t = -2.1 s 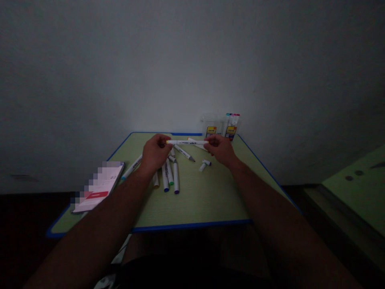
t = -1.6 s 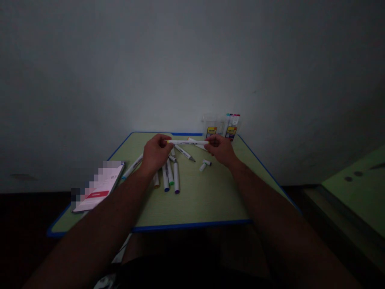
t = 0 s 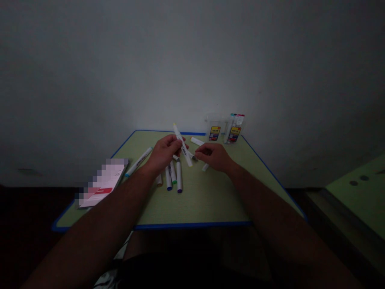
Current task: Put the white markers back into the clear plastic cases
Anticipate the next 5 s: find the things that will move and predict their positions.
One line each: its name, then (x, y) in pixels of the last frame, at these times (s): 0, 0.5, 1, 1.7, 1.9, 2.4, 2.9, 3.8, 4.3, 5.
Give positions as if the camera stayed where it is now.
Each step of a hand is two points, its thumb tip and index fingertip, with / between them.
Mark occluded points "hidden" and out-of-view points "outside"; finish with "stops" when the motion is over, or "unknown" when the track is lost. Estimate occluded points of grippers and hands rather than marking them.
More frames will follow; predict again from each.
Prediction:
white marker with pale yellow ends: (183, 145) (192, 151) (194, 145) (194, 144) (195, 144) (195, 144) (195, 144) (195, 143) (200, 141) (241, 118)
left hand: (184, 140)/(185, 141) (191, 154)/(193, 153) (184, 149)/(186, 143) stops
right hand: (195, 155)/(197, 155) (200, 146)/(198, 142) (210, 137)/(210, 139) (211, 137)/(211, 139) (211, 138)/(212, 139) (212, 137)/(212, 139) (212, 137)/(212, 140) (212, 137)/(212, 140) (217, 138)/(218, 136) (259, 120)/(263, 118)

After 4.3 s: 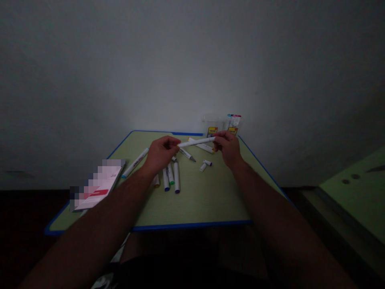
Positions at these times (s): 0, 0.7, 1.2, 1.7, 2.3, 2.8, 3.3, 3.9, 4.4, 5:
white marker with pale yellow ends: (197, 141) (238, 118) (257, 108) (241, 118) (232, 127) (232, 128) (233, 128) (233, 128) (233, 128) hidden
right hand: (215, 138)/(215, 136) (255, 120)/(259, 119) (277, 102)/(284, 101) (249, 107)/(251, 104) (237, 117)/(239, 117) (237, 117)/(239, 116) (245, 107)/(242, 108) (213, 146)/(213, 146) (211, 153)/(210, 151) (211, 154)/(212, 153)

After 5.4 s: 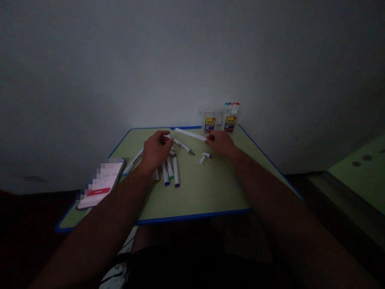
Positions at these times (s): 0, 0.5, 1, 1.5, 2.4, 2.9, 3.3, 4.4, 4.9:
white marker with yellow ends: (191, 135) (183, 135) (184, 136) stops
left hand: (171, 140)/(169, 133) (165, 135)/(166, 132) (165, 135)/(166, 132) (166, 135)/(167, 133) stops
right hand: (206, 141)/(207, 141) (201, 141)/(201, 140) (202, 139)/(200, 136) (203, 136)/(202, 135) (203, 131)/(205, 139) (203, 129)/(204, 140) (201, 137)/(201, 135) stops

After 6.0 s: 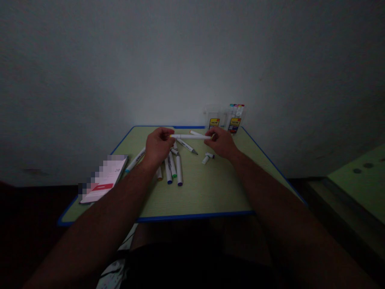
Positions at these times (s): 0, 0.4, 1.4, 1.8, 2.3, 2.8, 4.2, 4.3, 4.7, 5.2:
white marker with yellow ends: (191, 136) (191, 137) (194, 136) (219, 124) (213, 134) (205, 135) (195, 130) stops
left hand: (174, 139)/(173, 133) (176, 138)/(173, 134) (176, 132)/(173, 129) (180, 135)/(177, 131) (186, 143)/(186, 139) (187, 143)/(185, 141) (177, 138)/(175, 133) (176, 137)/(175, 134) (174, 136)/(174, 129) (174, 134)/(177, 134)
right hand: (206, 141)/(207, 137) (205, 142)/(206, 138) (201, 142)/(203, 140) (201, 138)/(207, 136) (198, 142)/(203, 136) (197, 141)/(198, 136) (213, 126)/(217, 124) stops

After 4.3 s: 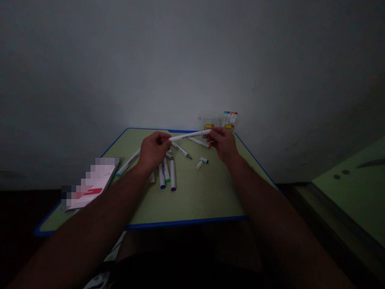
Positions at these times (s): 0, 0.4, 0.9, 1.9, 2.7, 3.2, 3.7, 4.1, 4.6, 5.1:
white marker with yellow ends: (190, 135) (189, 135) (190, 136) (203, 131) (249, 103) (238, 117) (232, 124) (232, 126) (232, 126) hidden
left hand: (171, 142)/(170, 138) (169, 140)/(169, 133) (169, 138)/(172, 138) (173, 141)/(174, 136) (175, 144)/(176, 141) (175, 144)/(176, 141) (176, 145)/(177, 143) (176, 145)/(177, 144) (176, 145)/(177, 143) (168, 142)/(170, 141)
right hand: (209, 131)/(211, 129) (209, 130)/(210, 131) (208, 131)/(209, 131) (219, 123)/(220, 122) (267, 92)/(268, 90) (246, 103)/(245, 102) (237, 114)/(237, 111) (236, 115)/(238, 112) (242, 110)/(241, 110) (212, 128)/(213, 131)

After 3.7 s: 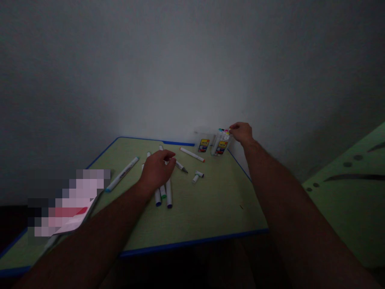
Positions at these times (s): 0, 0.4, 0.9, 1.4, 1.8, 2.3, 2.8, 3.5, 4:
white marker with orange ends: (192, 154) (192, 154) (192, 154) (192, 154) (192, 154) (193, 156) (192, 146) (181, 152) (181, 151)
left hand: (174, 159)/(174, 156) (174, 159)/(174, 157) (174, 159)/(174, 156) (166, 155)/(167, 154) (166, 156)/(166, 154) (167, 157)/(168, 156) (165, 155)/(165, 151) (161, 151)/(163, 149) (162, 151)/(163, 150)
right hand: (230, 132)/(230, 128) (229, 132)/(230, 130) (234, 128)/(234, 128) (208, 143)/(209, 146) (201, 161)/(200, 157) (201, 161)/(202, 161) (203, 154)/(203, 154) (199, 155)/(196, 152) (198, 154)/(198, 152)

